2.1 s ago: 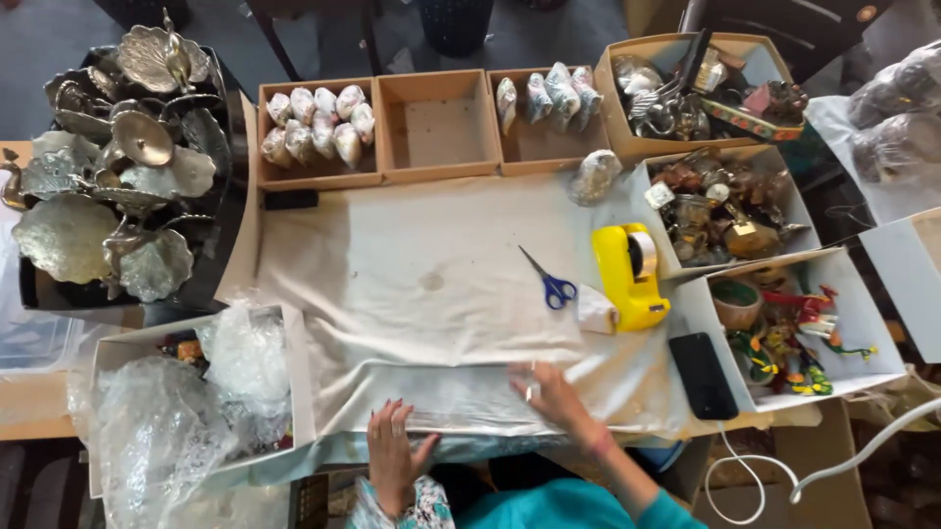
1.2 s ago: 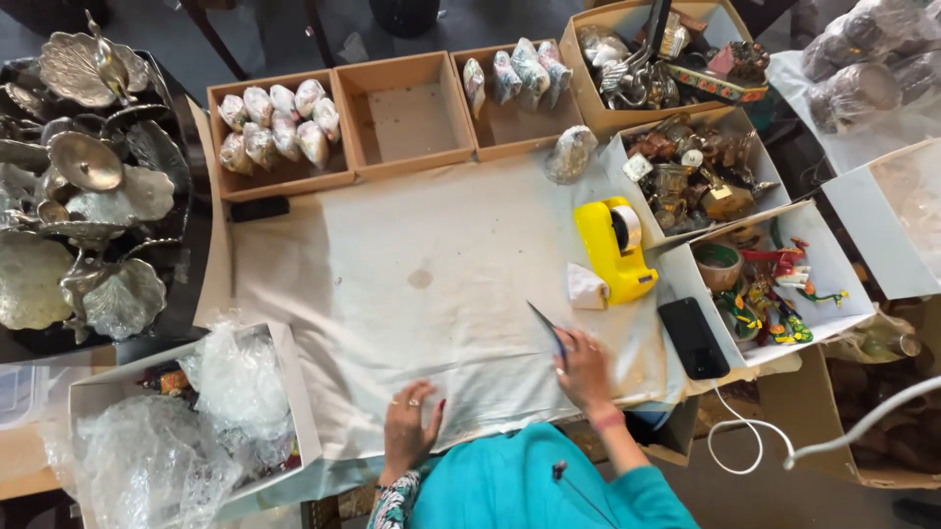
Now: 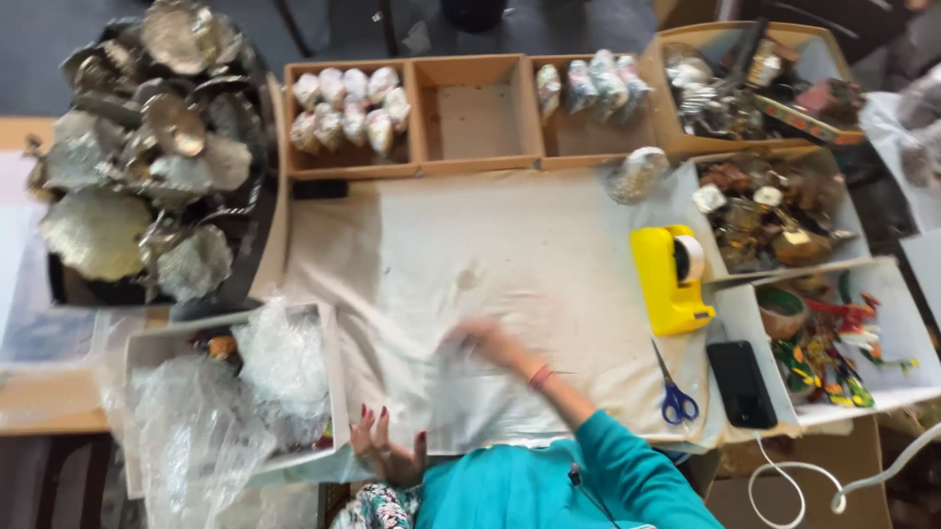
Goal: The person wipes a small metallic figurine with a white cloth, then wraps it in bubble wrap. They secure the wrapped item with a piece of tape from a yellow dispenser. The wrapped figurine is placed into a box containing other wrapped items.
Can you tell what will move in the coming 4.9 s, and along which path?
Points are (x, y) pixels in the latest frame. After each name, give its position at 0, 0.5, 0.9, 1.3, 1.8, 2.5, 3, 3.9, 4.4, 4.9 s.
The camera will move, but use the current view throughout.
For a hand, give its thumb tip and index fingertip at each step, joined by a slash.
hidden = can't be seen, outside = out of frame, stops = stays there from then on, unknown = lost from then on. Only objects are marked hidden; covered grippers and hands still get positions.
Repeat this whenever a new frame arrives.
small white wiping cloth: (457, 344) (511, 331) (691, 218) (692, 223) (727, 248) (570, 296) (570, 334) (589, 349) (590, 341) (600, 356)
small metallic deity figurine: (734, 231) (734, 231) (734, 231) (720, 156) (749, 195) (518, 310) (504, 311) (517, 312) (521, 314) (510, 317)
left hand: (433, 424)/(391, 403) (455, 355)/(439, 333) (500, 367)/(483, 337) (500, 368)/(486, 337) (507, 362)/(499, 330) (489, 329)/(483, 312) (498, 327)/(467, 321) (511, 330)/(507, 331) (515, 337)/(511, 324) (516, 345)/(484, 318)
right hand: (473, 355)/(451, 347) (514, 336)/(501, 336) (677, 186)/(682, 188) (658, 197)/(687, 193) (700, 217)/(733, 207) (525, 319)/(503, 315) (546, 317)/(544, 311) (548, 339)/(541, 324) (558, 328)/(550, 324) (561, 326)/(564, 310)

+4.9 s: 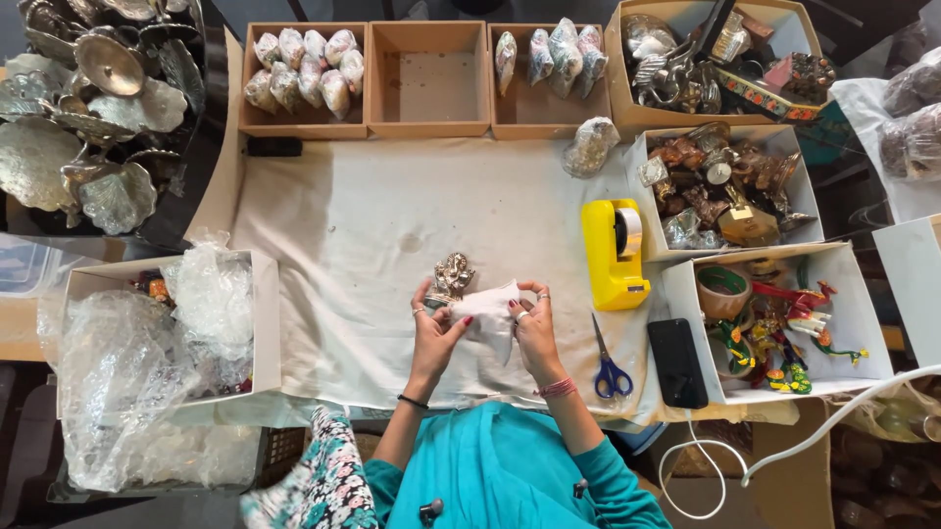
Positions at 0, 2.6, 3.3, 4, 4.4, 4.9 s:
small white wiping cloth: (488, 313) (497, 264) (454, 271) stops
left hand: (464, 315)/(437, 286) (576, 423)/(624, 402) (470, 309)/(425, 274) (463, 303)/(440, 278) (469, 305)/(442, 281) (475, 311)/(445, 296)
right hand: (511, 301)/(518, 286) (507, 266)/(509, 268) (462, 275)/(460, 266) (461, 277)/(462, 271) stops

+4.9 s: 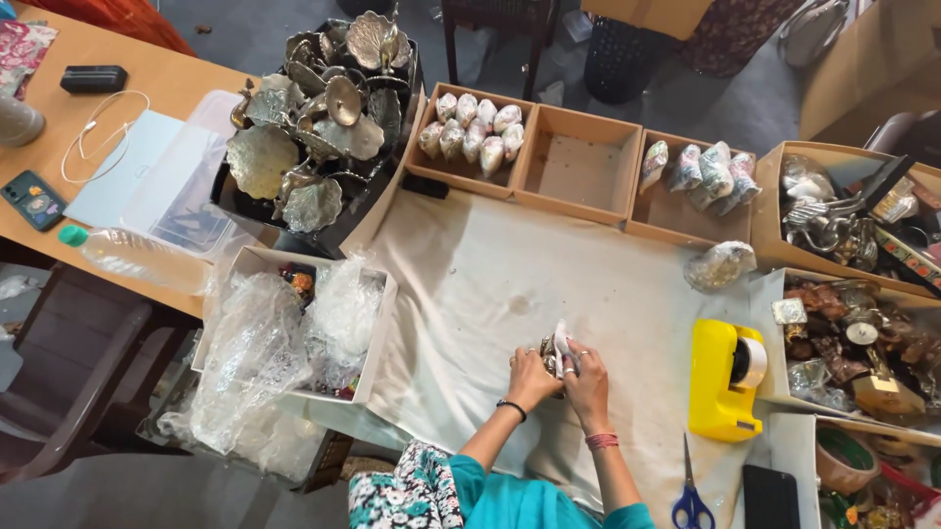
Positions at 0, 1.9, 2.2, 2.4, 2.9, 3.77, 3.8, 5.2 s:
small white wiping cloth: (563, 345) (578, 359) (576, 358) (578, 359) (586, 362) (584, 366) (586, 367) (563, 347)
right hand: (570, 359)/(571, 344) (580, 364)/(578, 358) (580, 370)/(577, 364) (585, 368)/(581, 361) (582, 370)/(579, 362) (592, 364)/(588, 362) (596, 365)/(592, 362) (569, 389)/(565, 347)

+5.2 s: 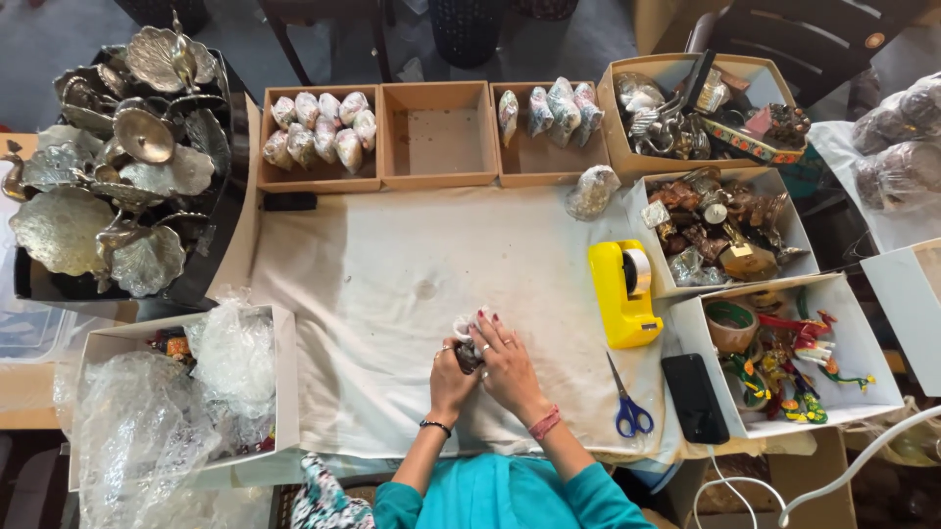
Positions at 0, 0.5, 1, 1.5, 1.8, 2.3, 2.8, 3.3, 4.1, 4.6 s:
small white wiping cloth: (470, 328) (476, 327) (469, 326) (482, 344) (519, 325) (480, 327) (500, 332) (496, 318) (496, 328) (491, 315)
right hand: (489, 365)/(472, 327) (491, 367)/(477, 323) (492, 369)/(476, 327) (502, 365)/(487, 342) (523, 335)/(522, 313) (495, 352)/(483, 322) (498, 331)/(490, 325) (505, 331)/(500, 320) (495, 332)/(500, 324) (497, 330)/(492, 322)

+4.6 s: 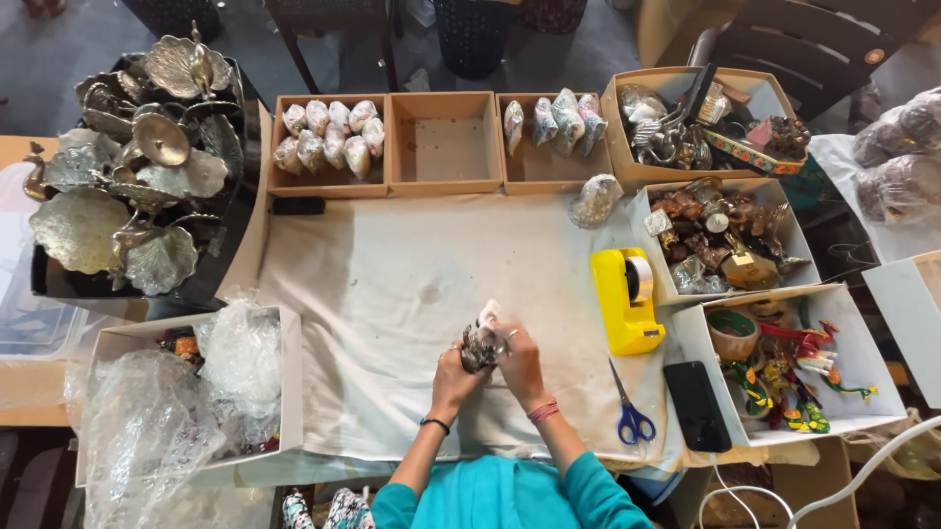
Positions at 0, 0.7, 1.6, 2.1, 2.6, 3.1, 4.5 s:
small white wiping cloth: (491, 317) (475, 273) (461, 241) (460, 255) (470, 257) (507, 250) (512, 275)
small metallic deity figurine: (478, 345) (464, 300) (438, 256) (433, 262) (441, 251) (476, 278) (473, 288)
left hand: (491, 365)/(470, 341) (481, 308)/(466, 303) (427, 270)/(451, 257) (412, 290)/(447, 251) (426, 284)/(462, 247) (443, 292)/(467, 272) (433, 292)/(461, 280)
right hand: (497, 332)/(492, 325) (482, 304)/(467, 285) (447, 308)/(464, 251) (409, 350)/(440, 271) (429, 341)/(460, 263) (493, 301)/(501, 255) (515, 286)/(523, 268)

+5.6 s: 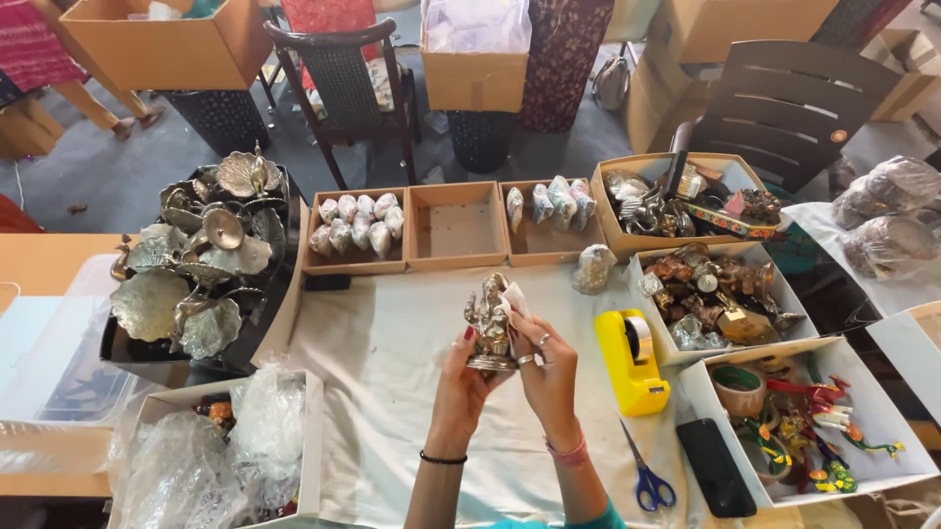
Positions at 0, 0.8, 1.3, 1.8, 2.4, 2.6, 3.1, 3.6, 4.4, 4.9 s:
small white wiping cloth: (516, 303) (507, 326) (514, 333) (507, 332) (483, 335) (482, 319) (481, 326) (453, 323) (463, 333) (509, 322)
small metallic deity figurine: (491, 323) (470, 310) (474, 315) (468, 311) (448, 319) (443, 320) (450, 315) (440, 327) (449, 334) (455, 344)
left hand: (470, 336)/(488, 328) (467, 331)/(461, 319) (472, 335)/(460, 322) (464, 333)/(451, 320) (437, 339)/(435, 328) (426, 344)/(434, 330) (431, 340)/(452, 327) (431, 343)/(461, 326) (424, 336)/(451, 320) (424, 340)/(449, 324)
right hand: (529, 328)/(526, 310) (468, 385)/(500, 328) (475, 373)/(503, 340) (472, 374)/(498, 335) (476, 374)/(482, 344) (484, 365)/(483, 339) (467, 368)/(477, 336) (474, 365)/(472, 340) (481, 364)/(481, 358) (523, 339)/(520, 312)

